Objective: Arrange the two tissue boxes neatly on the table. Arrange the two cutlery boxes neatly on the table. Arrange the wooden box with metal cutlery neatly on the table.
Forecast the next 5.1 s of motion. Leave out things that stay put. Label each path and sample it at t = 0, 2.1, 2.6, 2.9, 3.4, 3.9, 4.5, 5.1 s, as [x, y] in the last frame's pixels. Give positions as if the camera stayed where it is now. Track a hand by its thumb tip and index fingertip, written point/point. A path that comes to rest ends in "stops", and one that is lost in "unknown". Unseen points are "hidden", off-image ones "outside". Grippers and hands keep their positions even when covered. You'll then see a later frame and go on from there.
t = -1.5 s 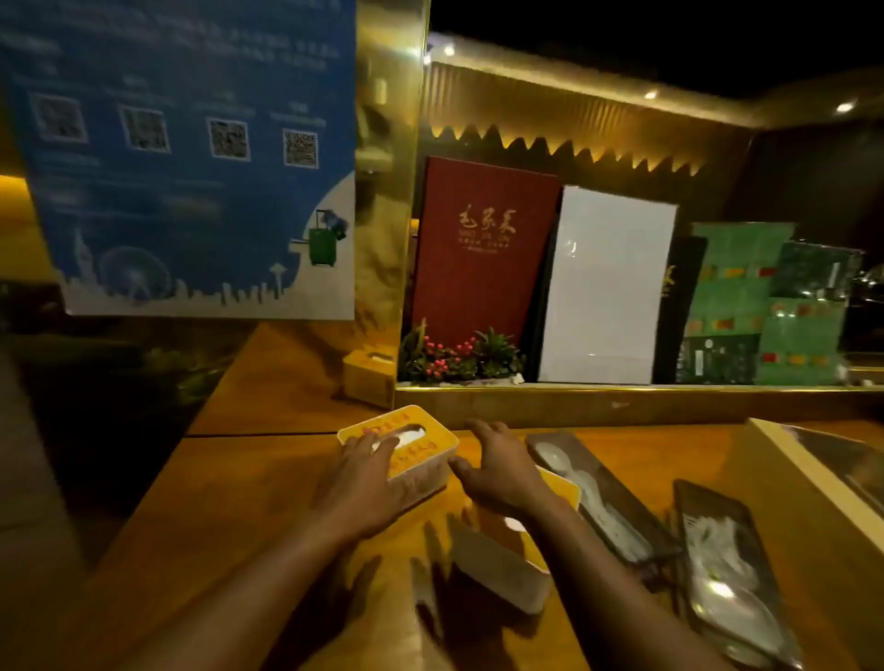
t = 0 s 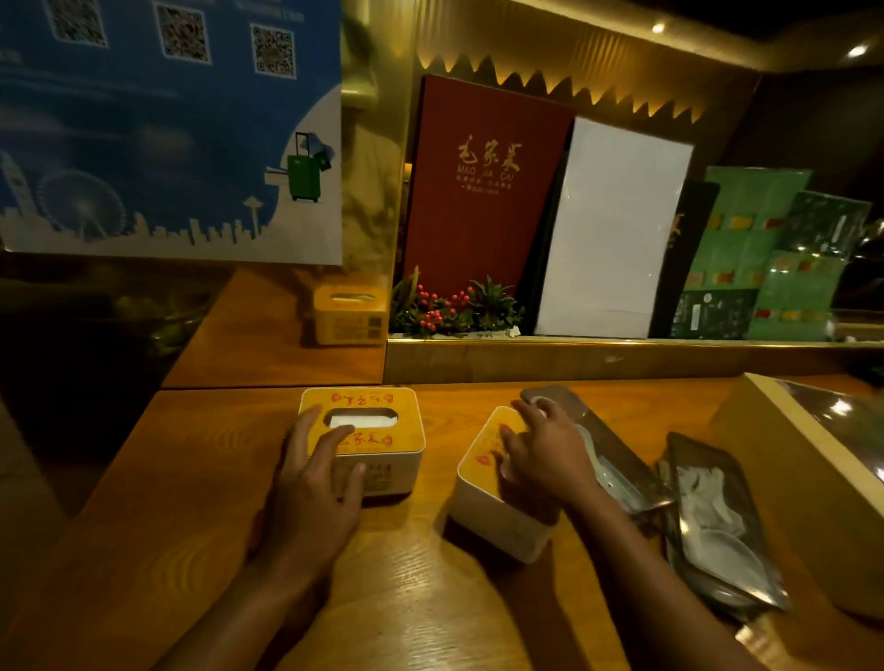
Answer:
white tissue box with yellow lid: [506, 483] [484, 493] stops
gray cutlery box with spoons and dish: [718, 526] [742, 513] [695, 480] [703, 479] stops
wooden cutlery box with clear lid: [815, 477] [815, 477] [815, 477] [815, 477] [809, 499] [783, 487] [699, 447] [691, 429]
right hand: [504, 429]/[516, 401] [763, 604]/[740, 535] [737, 545]/[720, 476] [747, 558]/[740, 482] outside outside [845, 450]/[834, 436] [845, 454]/outside

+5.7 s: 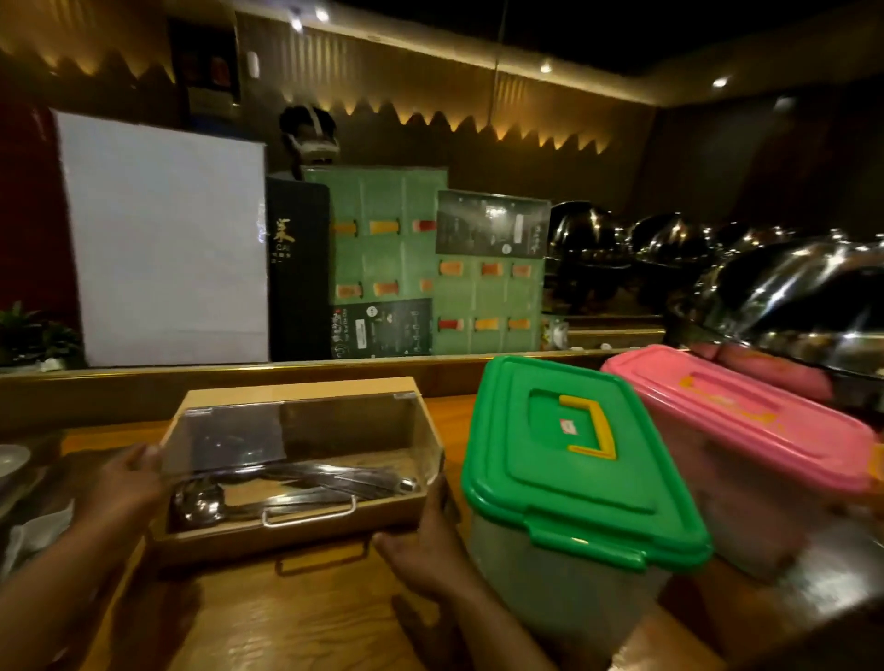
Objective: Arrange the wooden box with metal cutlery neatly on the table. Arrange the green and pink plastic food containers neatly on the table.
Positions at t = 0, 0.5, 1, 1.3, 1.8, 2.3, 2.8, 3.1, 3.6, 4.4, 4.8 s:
wooden cutlery box with clear lid: [301, 468] [277, 462] stops
plastic container with green lid: [577, 491] [577, 491] [556, 467] [544, 444] [530, 435] [513, 441] [513, 441] [513, 441] [513, 441] [513, 441] [530, 435]
plastic container with pink lid: [739, 445] [739, 445] [739, 445] [739, 445] [737, 441] [713, 435] [678, 424] [662, 411] [642, 400] [675, 401] [671, 396]
left hand: [149, 450]/[155, 452] [442, 471]/[433, 424] [591, 501]/[546, 473] [595, 463]/[545, 445] [579, 449]/[552, 416] outside/[760, 425] [757, 420]/[681, 399] [709, 400]/[666, 382] [677, 387]/[625, 372] [701, 382]/[668, 367] [592, 469]/[515, 409]
right hand: [374, 531]/[440, 468] [650, 527]/[664, 492] [675, 504]/[678, 450] [654, 456]/[655, 415] [714, 430]/[704, 396] outside/[860, 431] [829, 449]/[806, 419] [798, 426]/[771, 407] [758, 416]/[747, 397] [742, 424]/[737, 391] [640, 470]/[633, 434]

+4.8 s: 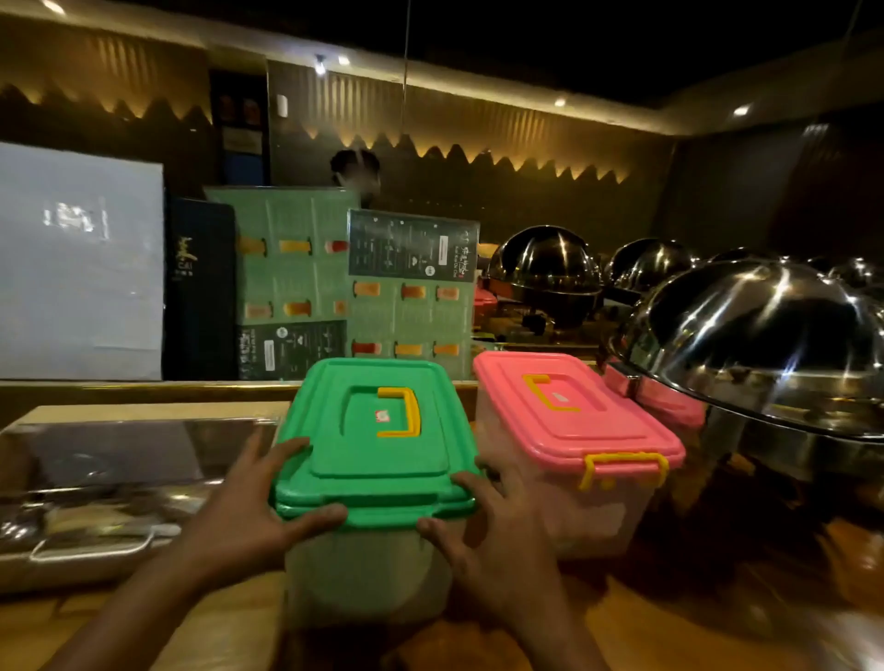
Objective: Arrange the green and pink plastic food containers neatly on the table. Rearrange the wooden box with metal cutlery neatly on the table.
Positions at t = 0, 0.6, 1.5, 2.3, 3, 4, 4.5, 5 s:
wooden cutlery box with clear lid: [117, 491] [117, 491] [117, 491] [117, 491] [115, 491] [203, 499] [220, 501] [247, 500]
plastic container with green lid: [377, 473] [415, 457] [420, 448] [264, 432] stops
left hand: [342, 520]/[315, 442] [394, 481]/[355, 412] [399, 473]/[361, 408] [111, 504]/[103, 456] [9, 524]/outside [84, 541]/[70, 457] [86, 540]/[65, 460] outside
right hand: [419, 525]/[450, 479] [471, 481]/[494, 448] [473, 478]/[493, 449] [241, 517]/[255, 483] [217, 512]/[261, 466] [303, 527]/[331, 491] [322, 541]/[337, 498] [101, 546]/[124, 522]

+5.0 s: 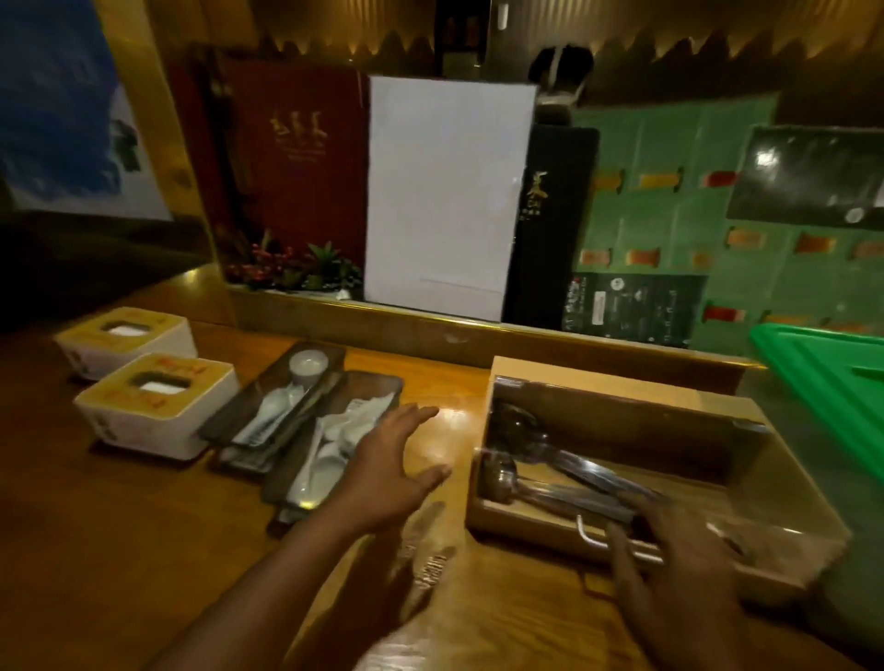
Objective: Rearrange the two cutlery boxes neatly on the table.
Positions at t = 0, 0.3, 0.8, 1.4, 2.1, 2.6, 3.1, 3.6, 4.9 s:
gray cutlery box with spoons and small cup: [276, 407] [276, 407] [276, 407] [276, 407] [276, 407] [276, 407] [292, 405] [346, 443] [378, 442]
gray cutlery box with spoons and dish: [329, 447] [339, 448] [368, 445] [436, 455] [439, 453] stops
left hand: [449, 467]/[437, 402] [326, 451]/[325, 408] [337, 465]/[335, 409] [407, 475]/[411, 416] [414, 475]/[416, 418] [345, 441]/[352, 397] [260, 417]/[266, 367] [308, 448]/[310, 391] [343, 444]/[338, 398]
right hand: [609, 524]/[615, 499] [352, 511]/[376, 461] [346, 517]/[372, 467] [407, 560]/[440, 499] [420, 588]/[450, 501] [301, 486]/[328, 454] [246, 457]/[282, 426] [289, 501]/[330, 469] [322, 521]/[363, 480]

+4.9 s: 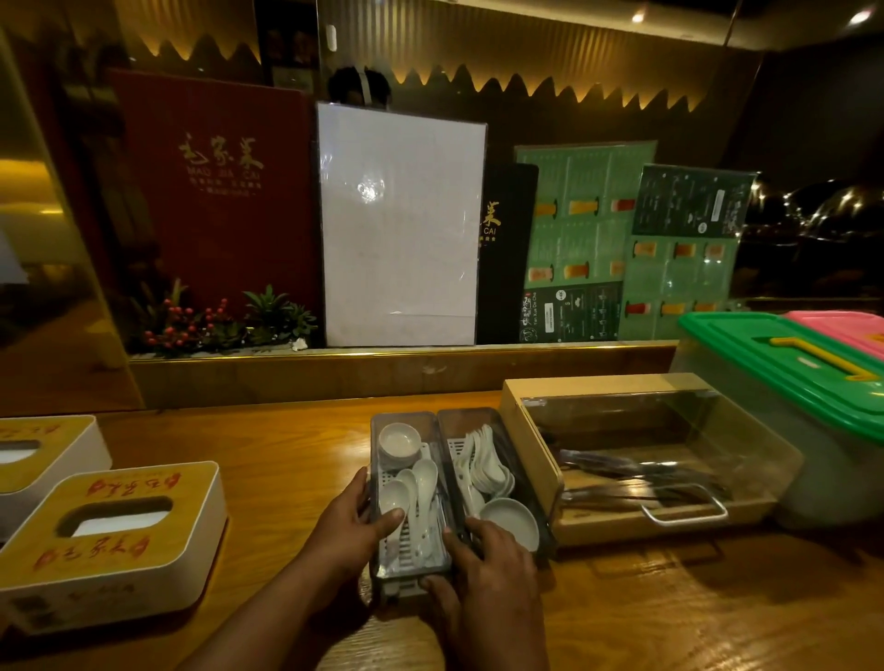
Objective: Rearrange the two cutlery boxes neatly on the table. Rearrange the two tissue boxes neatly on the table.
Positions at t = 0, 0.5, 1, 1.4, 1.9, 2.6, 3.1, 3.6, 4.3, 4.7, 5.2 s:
white tissue box with yellow lid: [41, 457] [41, 457] [41, 457] [41, 457] [41, 457] [41, 457] [41, 457] [11, 475] [178, 467] [203, 462] [204, 462]
white tissue box with yellow lid: [113, 542] [113, 542] [140, 538] [202, 523] [296, 466] [306, 452] [299, 450] stops
left hand: [402, 514]/[380, 464] [392, 507]/[352, 460] [139, 511]/[145, 467] [82, 549]/[89, 484] [243, 466]/[227, 437] [264, 446]/[252, 417] [198, 441]/[187, 406] outside [78, 471]/[80, 436] [114, 462]/[105, 429] [116, 462]/[119, 427]
right hand: [418, 608]/[439, 545] [401, 589]/[437, 518] [143, 593]/[192, 502] [198, 543]/[234, 479] [311, 479]/[346, 436] [327, 469]/[359, 433] [252, 460]/[274, 423] outside/[13, 463] [156, 486]/[180, 456] [186, 491]/[210, 457] [186, 491]/[211, 456]

